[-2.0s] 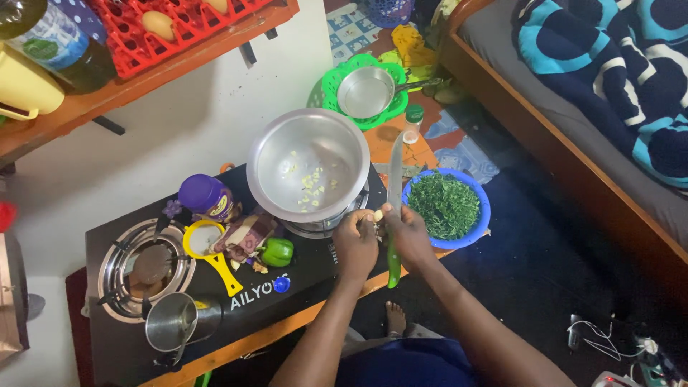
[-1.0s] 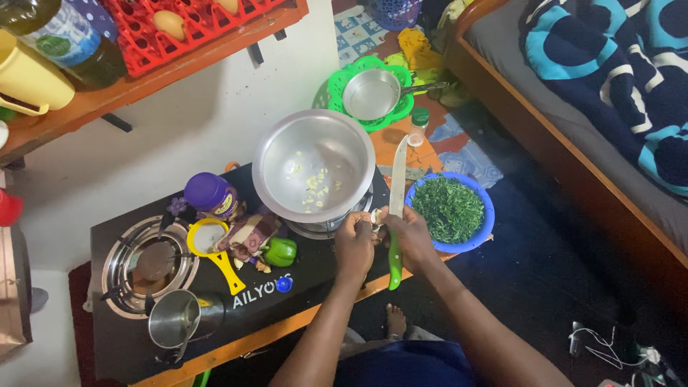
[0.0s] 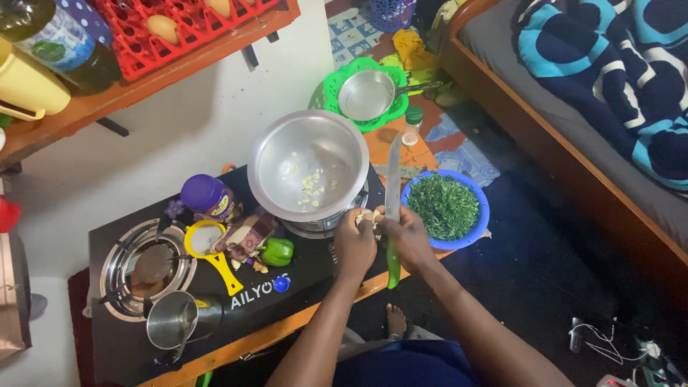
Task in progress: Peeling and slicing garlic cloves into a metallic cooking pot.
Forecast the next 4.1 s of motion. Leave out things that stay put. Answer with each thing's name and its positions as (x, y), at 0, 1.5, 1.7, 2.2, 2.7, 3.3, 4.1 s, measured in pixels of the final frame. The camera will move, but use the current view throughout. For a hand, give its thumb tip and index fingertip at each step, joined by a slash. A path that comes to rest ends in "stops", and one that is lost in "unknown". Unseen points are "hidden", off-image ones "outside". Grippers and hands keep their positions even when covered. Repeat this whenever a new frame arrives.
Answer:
green-handled kitchen knife: (392, 209) (401, 209) (401, 209) (390, 211) (375, 219) stops
garlic clove: (370, 217) (386, 214) (385, 216) (377, 218) (368, 216) stops
left hand: (368, 213)/(368, 215) (363, 223)/(362, 211) (369, 229)/(369, 210) (375, 221)/(375, 216) (364, 219)/(367, 213) stops
right hand: (380, 217)/(377, 213) (391, 214)/(388, 206) (391, 215)/(389, 209) (384, 215)/(378, 217) (381, 233)/(377, 221) stops

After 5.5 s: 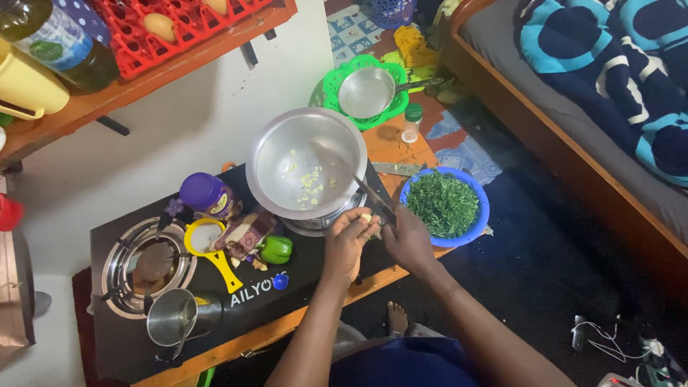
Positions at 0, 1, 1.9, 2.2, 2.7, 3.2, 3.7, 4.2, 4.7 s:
green-handled kitchen knife: (385, 209) (374, 219) (382, 213) (383, 213) (380, 220) (381, 224) (382, 214) (388, 209) (389, 207)
garlic clove: (367, 217) (368, 211) (368, 220) (367, 220) (366, 221) (360, 237) hidden hidden hidden
right hand: (386, 227)/(396, 219) (382, 230)/(386, 224) (382, 227)/(389, 221) (383, 227)/(391, 222) (381, 231)/(385, 222) (380, 234)/(386, 229) (381, 228)/(389, 222) (385, 221)/(385, 211) (381, 213)/(382, 207)

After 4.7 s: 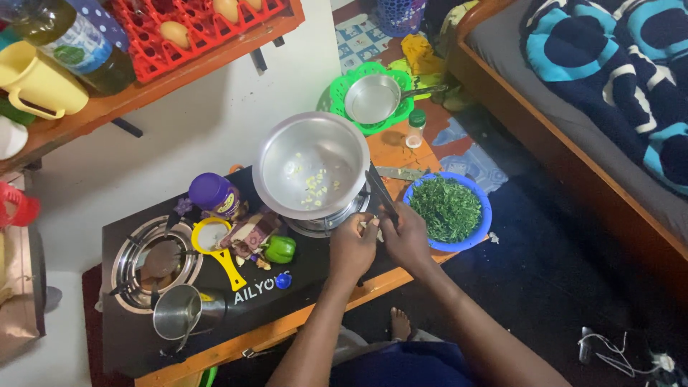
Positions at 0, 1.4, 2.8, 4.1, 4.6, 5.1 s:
green-handled kitchen knife: (391, 209) (351, 184) (354, 168) (345, 173) (341, 171) (337, 174)
garlic clove: hidden (325, 193) (339, 176) hidden hidden hidden
left hand: (377, 220)/(372, 219) (324, 193)/(318, 174) (303, 166)/(329, 162) (261, 162)/(304, 137) (325, 172)/(336, 167) (320, 178)/(329, 171)
right hand: (383, 214)/(384, 208) (332, 201)/(332, 194) (329, 178)/(338, 176) (328, 178)/(329, 179) (323, 175)/(328, 169) (326, 184)/(337, 171)

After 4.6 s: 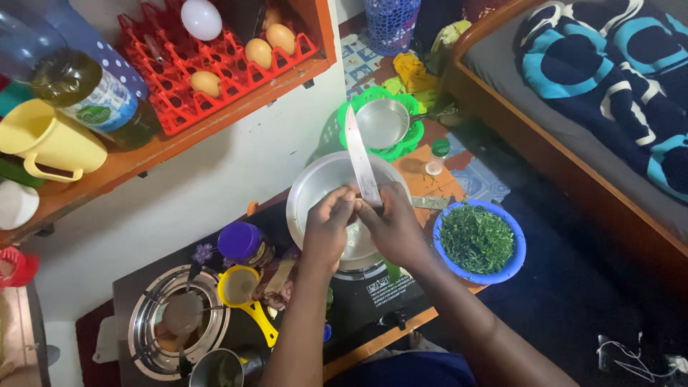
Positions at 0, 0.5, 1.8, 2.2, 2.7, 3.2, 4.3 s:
green-handled kitchen knife: (372, 198) (367, 200) (370, 198) (359, 200) (354, 201) stops
garlic clove: hidden hidden (348, 193) (336, 192) (332, 191) (341, 196) (345, 196)
left hand: (349, 197)/(357, 189) (345, 204)/(352, 195) (342, 201)/(338, 191) (332, 200)/(326, 189) (326, 198)/(322, 190) (333, 200)/(331, 191) (334, 201)/(337, 197)
right hand: (355, 203)/(357, 195) (356, 212)/(366, 197) (372, 208)/(373, 195) (362, 210)/(363, 193) (357, 215)/(359, 197) stops

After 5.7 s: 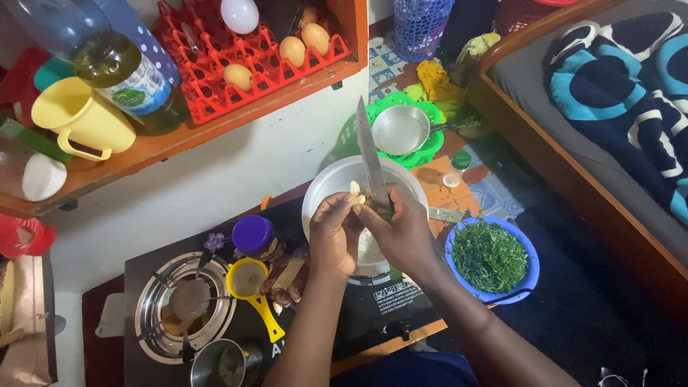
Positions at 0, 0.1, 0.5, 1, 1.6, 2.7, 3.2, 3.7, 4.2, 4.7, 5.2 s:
green-handled kitchen knife: (380, 193) (379, 194) (383, 194) (392, 189) (397, 189) (390, 190) (387, 194) (373, 195) (370, 194) stops
left hand: (346, 198)/(347, 196) (348, 198)/(348, 197) (351, 201)/(350, 201) (357, 202)/(359, 191) (361, 201)/(365, 190) (356, 198)/(355, 187) (352, 198)/(353, 188) (346, 193)/(346, 184) stops
right hand: (357, 210)/(366, 199) (360, 209)/(369, 199) (363, 209)/(372, 204) (368, 201)/(375, 195) (371, 197)/(374, 186) (366, 200)/(363, 190) (362, 203)/(360, 193) (372, 209)/(366, 174) (370, 211)/(366, 177) (368, 214)/(363, 183) (366, 216)/(359, 175)

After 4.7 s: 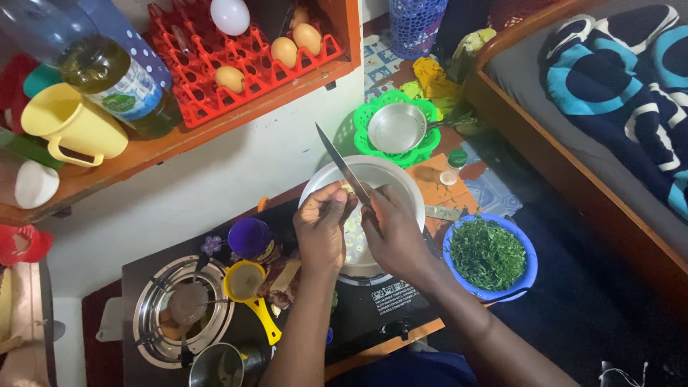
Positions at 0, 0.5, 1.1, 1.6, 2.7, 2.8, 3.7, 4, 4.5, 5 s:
green-handled kitchen knife: (364, 197) (364, 196) (361, 194) (361, 195) (361, 196) (361, 195) (369, 199) (378, 193) stops
garlic clove: (347, 187) (350, 189) (354, 192) (356, 194) (358, 197) (359, 197) (352, 191) (361, 195) stops
left hand: (341, 193)/(341, 185) (343, 195)/(342, 187) (346, 196)/(342, 189) (347, 198)/(343, 189) (348, 199)/(350, 190) (348, 199)/(352, 190) (344, 194)/(342, 188) (349, 197)/(349, 194) (360, 202)/(361, 184) (360, 201)/(362, 191)
right hand: (365, 215)/(360, 184) (363, 217)/(356, 176) (361, 217)/(363, 176) (362, 220)/(369, 174) (361, 228)/(374, 170) (364, 227)/(373, 170) (358, 220)/(371, 176) (366, 206)/(367, 184) (367, 203)/(361, 195) (370, 203)/(369, 187)

